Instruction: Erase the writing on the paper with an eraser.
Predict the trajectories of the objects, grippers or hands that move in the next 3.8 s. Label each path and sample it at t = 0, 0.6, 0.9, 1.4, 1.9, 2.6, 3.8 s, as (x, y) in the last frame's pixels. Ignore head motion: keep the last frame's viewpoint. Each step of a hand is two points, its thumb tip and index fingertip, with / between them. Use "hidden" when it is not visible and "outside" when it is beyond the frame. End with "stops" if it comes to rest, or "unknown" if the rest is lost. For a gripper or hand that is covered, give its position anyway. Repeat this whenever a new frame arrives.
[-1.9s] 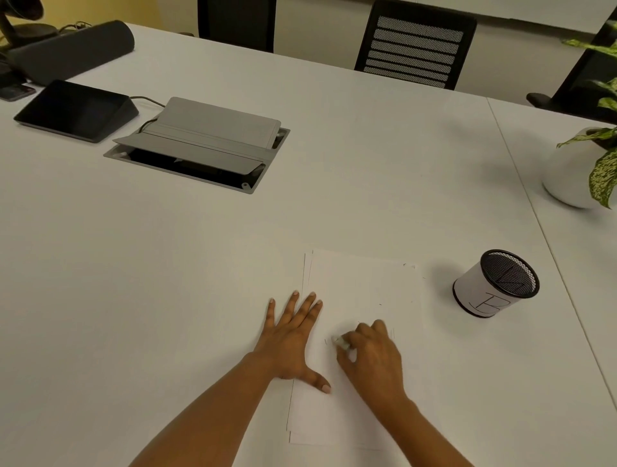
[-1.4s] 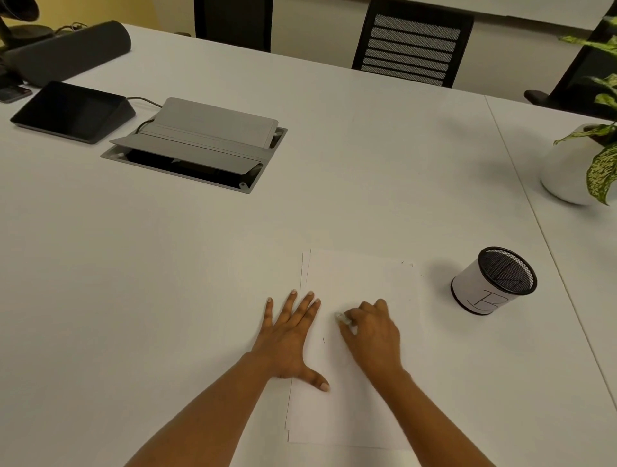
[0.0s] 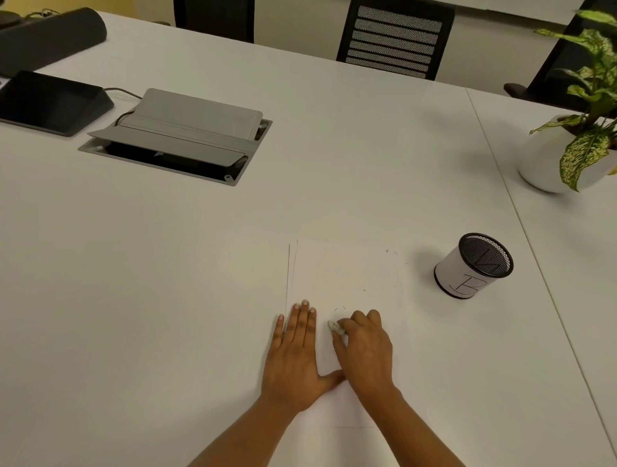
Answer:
small white eraser: (336, 327) (345, 339) (345, 337) (336, 342) (331, 353) (339, 332) (364, 329)
right hand: (335, 318)/(338, 316) (338, 328)/(345, 336) (342, 323)/(348, 327) (330, 353)/(341, 357) (324, 347)/(332, 355) (336, 351)/(344, 352) (363, 340)/(374, 351)

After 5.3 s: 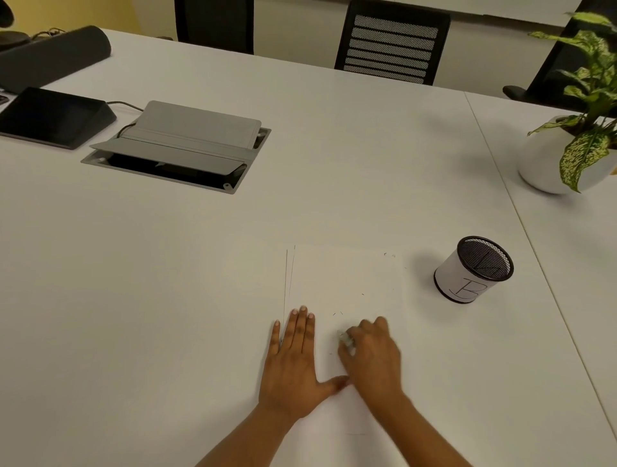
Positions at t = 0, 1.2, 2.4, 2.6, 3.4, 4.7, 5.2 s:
small white eraser: (346, 340) (362, 344) (340, 365) (360, 338) (358, 353) (368, 341) (354, 343)
left hand: (347, 372)/(307, 323) (351, 373)/(308, 317) (351, 366)/(316, 320) (363, 373)/(315, 320) stops
right hand: (340, 357)/(350, 366) (356, 359)/(365, 367) (337, 352)/(341, 356) (360, 325)/(366, 332) (353, 347)/(362, 359) (364, 336)/(373, 347) (351, 355)/(362, 358)

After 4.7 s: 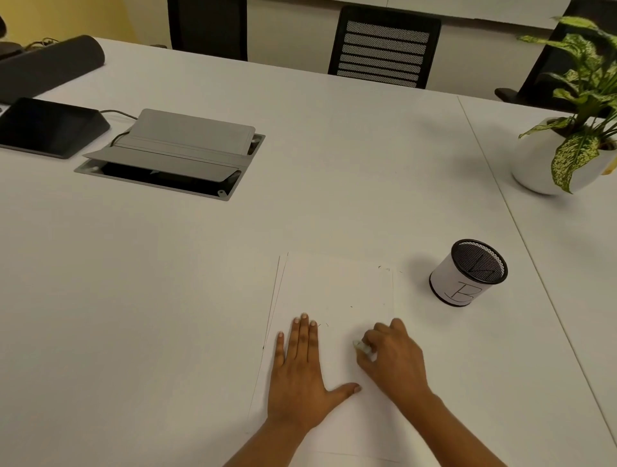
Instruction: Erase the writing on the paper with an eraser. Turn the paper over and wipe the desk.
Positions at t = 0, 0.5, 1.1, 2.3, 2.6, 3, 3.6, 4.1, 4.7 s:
small white eraser: (363, 348) (350, 349) (347, 354) (377, 351) (381, 342) (368, 348) (377, 360) (365, 357) (367, 358)
left hand: (361, 381)/(311, 333) (360, 378)/(311, 335) (358, 378)/(310, 332) (359, 375)/(309, 325) (341, 353)/(314, 319) (389, 370)/(377, 332) (371, 351)/(383, 347) (363, 339)/(369, 343) (370, 342)/(369, 352)
right hand: (360, 342)/(369, 353) (347, 362)/(358, 365) (347, 364)/(356, 370) (375, 354)/(382, 360) (379, 337)/(382, 339) (372, 345)/(360, 346) (377, 351)/(366, 355) (362, 358)/(359, 353) (364, 362)/(361, 354)

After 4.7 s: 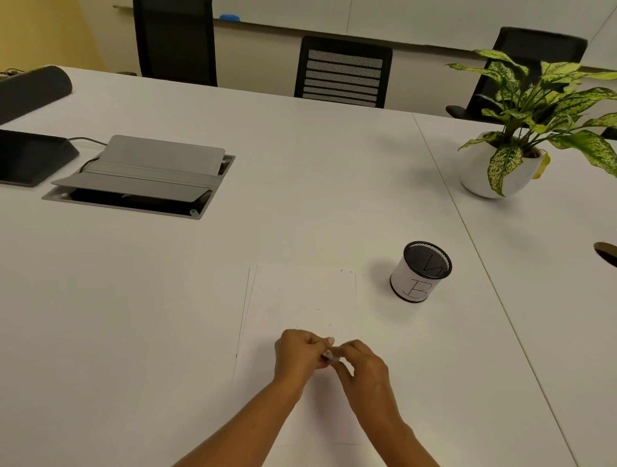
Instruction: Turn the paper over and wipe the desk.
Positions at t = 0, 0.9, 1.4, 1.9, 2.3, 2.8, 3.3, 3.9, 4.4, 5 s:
small white eraser: (331, 354) (375, 345) (382, 347) (389, 350) stops
left hand: (334, 340)/(332, 349) (307, 338)/(310, 336) (294, 331)/(300, 331) (267, 304)/(241, 300) (263, 299)/(244, 302) (264, 270)/(267, 278) (273, 252)/(278, 267) (267, 256)/(270, 276) (257, 267)/(264, 282) (244, 262)/(254, 270)
right hand: (328, 359)/(325, 351) (374, 336)/(378, 346) (368, 350)/(370, 342) (346, 357)/(357, 337) (347, 359)/(356, 338) (361, 349)/(356, 341) (364, 352)/(356, 347) (293, 354)/(295, 321) (283, 341)/(290, 305) (283, 372)/(288, 333)

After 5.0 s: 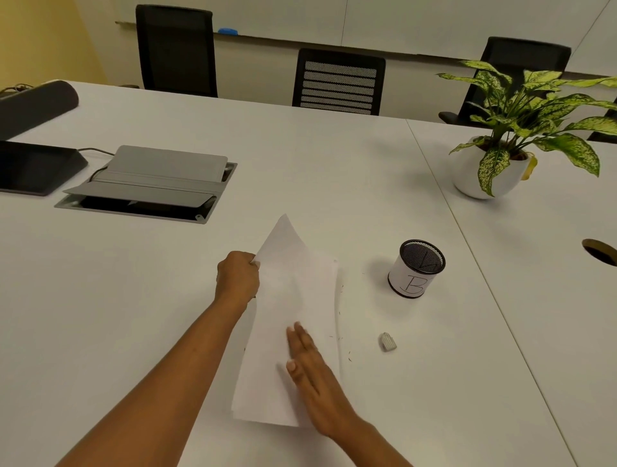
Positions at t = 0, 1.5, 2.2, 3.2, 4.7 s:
stapled white paper sheets: (292, 330) (297, 325) (306, 325) (300, 325) (300, 287)
left hand: (251, 260)/(260, 267) (269, 279)/(266, 268) (283, 281)/(285, 266) (277, 281)/(278, 268) (260, 269)/(259, 263)
right hand: (289, 360)/(294, 326) (340, 329)/(340, 319) (285, 298)/(290, 267) (302, 300)/(308, 276) (370, 280)/(380, 265)

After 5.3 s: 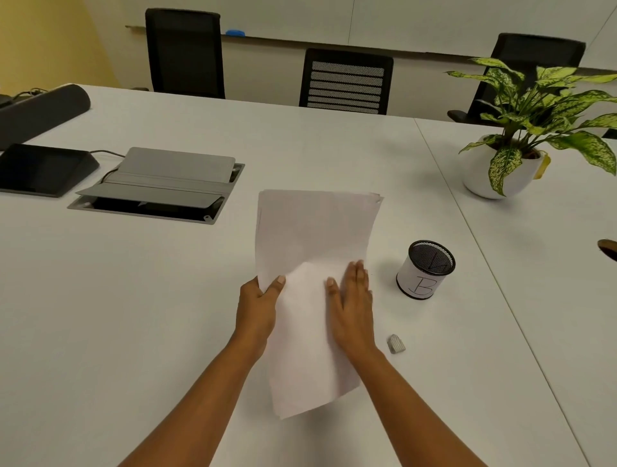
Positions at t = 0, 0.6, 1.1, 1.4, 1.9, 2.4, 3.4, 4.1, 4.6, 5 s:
small white eraser: (395, 344) (391, 338) (389, 334) (323, 328) (288, 322) (293, 316) (342, 303) (385, 317) stops
stapled white paper sheets: (313, 297) (315, 317) (307, 354) (304, 356) (302, 355) (302, 355) (302, 355) (302, 355) (304, 354) (307, 338)
left hand: (280, 271)/(280, 268) (274, 287)/(273, 282) (273, 325)/(264, 321) (269, 334)/(244, 308) (268, 329)/(252, 324) (266, 325)/(250, 324) (264, 326)/(250, 329) (262, 323)/(242, 303) (267, 298)/(266, 292) (272, 276)/(278, 271)
right hand: (329, 280)/(352, 257) (383, 305)/(391, 292) (381, 339)/(388, 329) (321, 336)/(323, 324) (291, 323)/(291, 315) (295, 319)/(296, 315) (344, 304)/(344, 302) (344, 345)/(348, 328) (340, 334)/(344, 317) (309, 315)/(311, 290)

